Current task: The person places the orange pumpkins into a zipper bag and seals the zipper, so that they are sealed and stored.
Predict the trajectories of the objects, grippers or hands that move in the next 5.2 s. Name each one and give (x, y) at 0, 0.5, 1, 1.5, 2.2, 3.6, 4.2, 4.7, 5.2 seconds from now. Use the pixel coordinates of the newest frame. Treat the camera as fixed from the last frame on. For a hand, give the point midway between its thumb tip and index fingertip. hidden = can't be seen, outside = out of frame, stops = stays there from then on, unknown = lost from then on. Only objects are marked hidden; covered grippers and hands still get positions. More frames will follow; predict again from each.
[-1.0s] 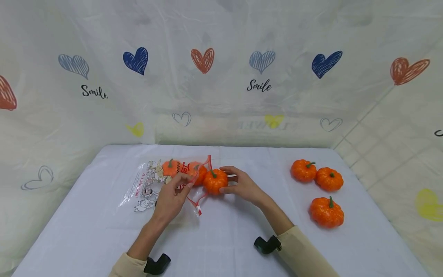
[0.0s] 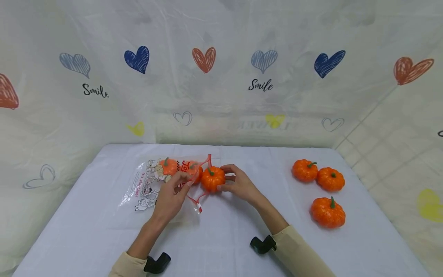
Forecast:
small orange pumpkin: (213, 179) (208, 178) (207, 176) (204, 175) stops
right hand: (224, 178) (221, 177) (219, 175) (217, 174) (216, 175) (272, 164) (291, 162) (302, 167) (318, 178)

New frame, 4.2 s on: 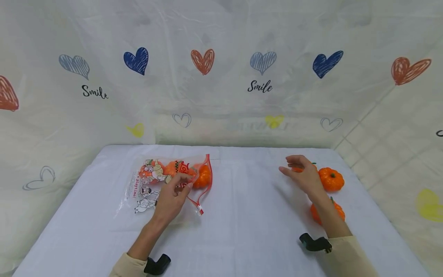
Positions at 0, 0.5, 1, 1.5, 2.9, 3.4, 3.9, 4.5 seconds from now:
small orange pumpkin: (327, 212) (327, 212) (327, 212) (327, 212) (314, 208) (304, 205) (292, 198) (270, 188)
right hand: (290, 163) (301, 167) (317, 178) (333, 189) (326, 206) (316, 202) (304, 196) (284, 188)

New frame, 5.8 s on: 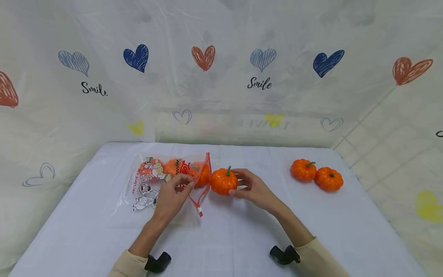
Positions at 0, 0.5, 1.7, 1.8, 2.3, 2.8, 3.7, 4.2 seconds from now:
small orange pumpkin: (224, 182) (212, 184) (202, 197) (202, 197) (200, 197) (200, 197) (200, 193) (196, 194)
right hand: (236, 182) (223, 184) (212, 195) (212, 195) (213, 195) (211, 195) (211, 193) (207, 194)

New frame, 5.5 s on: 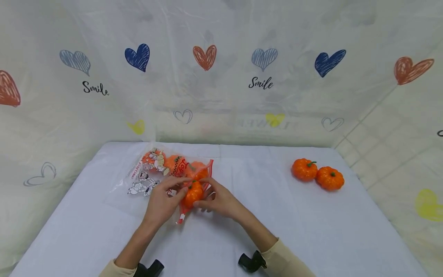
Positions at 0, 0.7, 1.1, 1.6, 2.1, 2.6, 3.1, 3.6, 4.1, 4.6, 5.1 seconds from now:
right hand: (201, 194) (203, 190) (218, 181) (241, 173) (264, 167) (288, 160) (301, 159) (312, 160) (317, 161) (312, 163) (305, 168)

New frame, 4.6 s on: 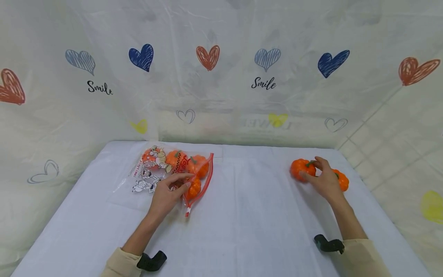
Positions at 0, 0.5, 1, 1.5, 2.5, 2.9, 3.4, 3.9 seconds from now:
small orange pumpkin: (302, 170) (298, 172) (292, 174) (281, 179) (251, 188) (240, 189) (229, 194) (222, 197)
left hand: (196, 181) (196, 181) (196, 181) (196, 181) (196, 181) (197, 181) (203, 184) (207, 185)
right hand: (315, 164) (308, 169) (300, 172) (291, 179) (262, 188) (250, 190) (240, 194) (233, 197)

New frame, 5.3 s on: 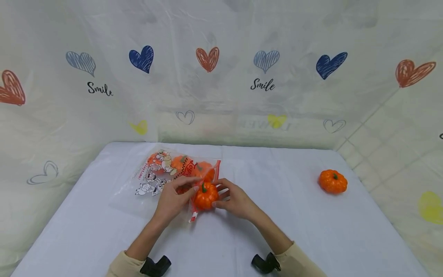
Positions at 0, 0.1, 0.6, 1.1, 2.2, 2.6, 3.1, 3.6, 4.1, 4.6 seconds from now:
right hand: (217, 195) (217, 194) (213, 193) (210, 193) (240, 179) (268, 172) (292, 168) (311, 169) (324, 170) (340, 174)

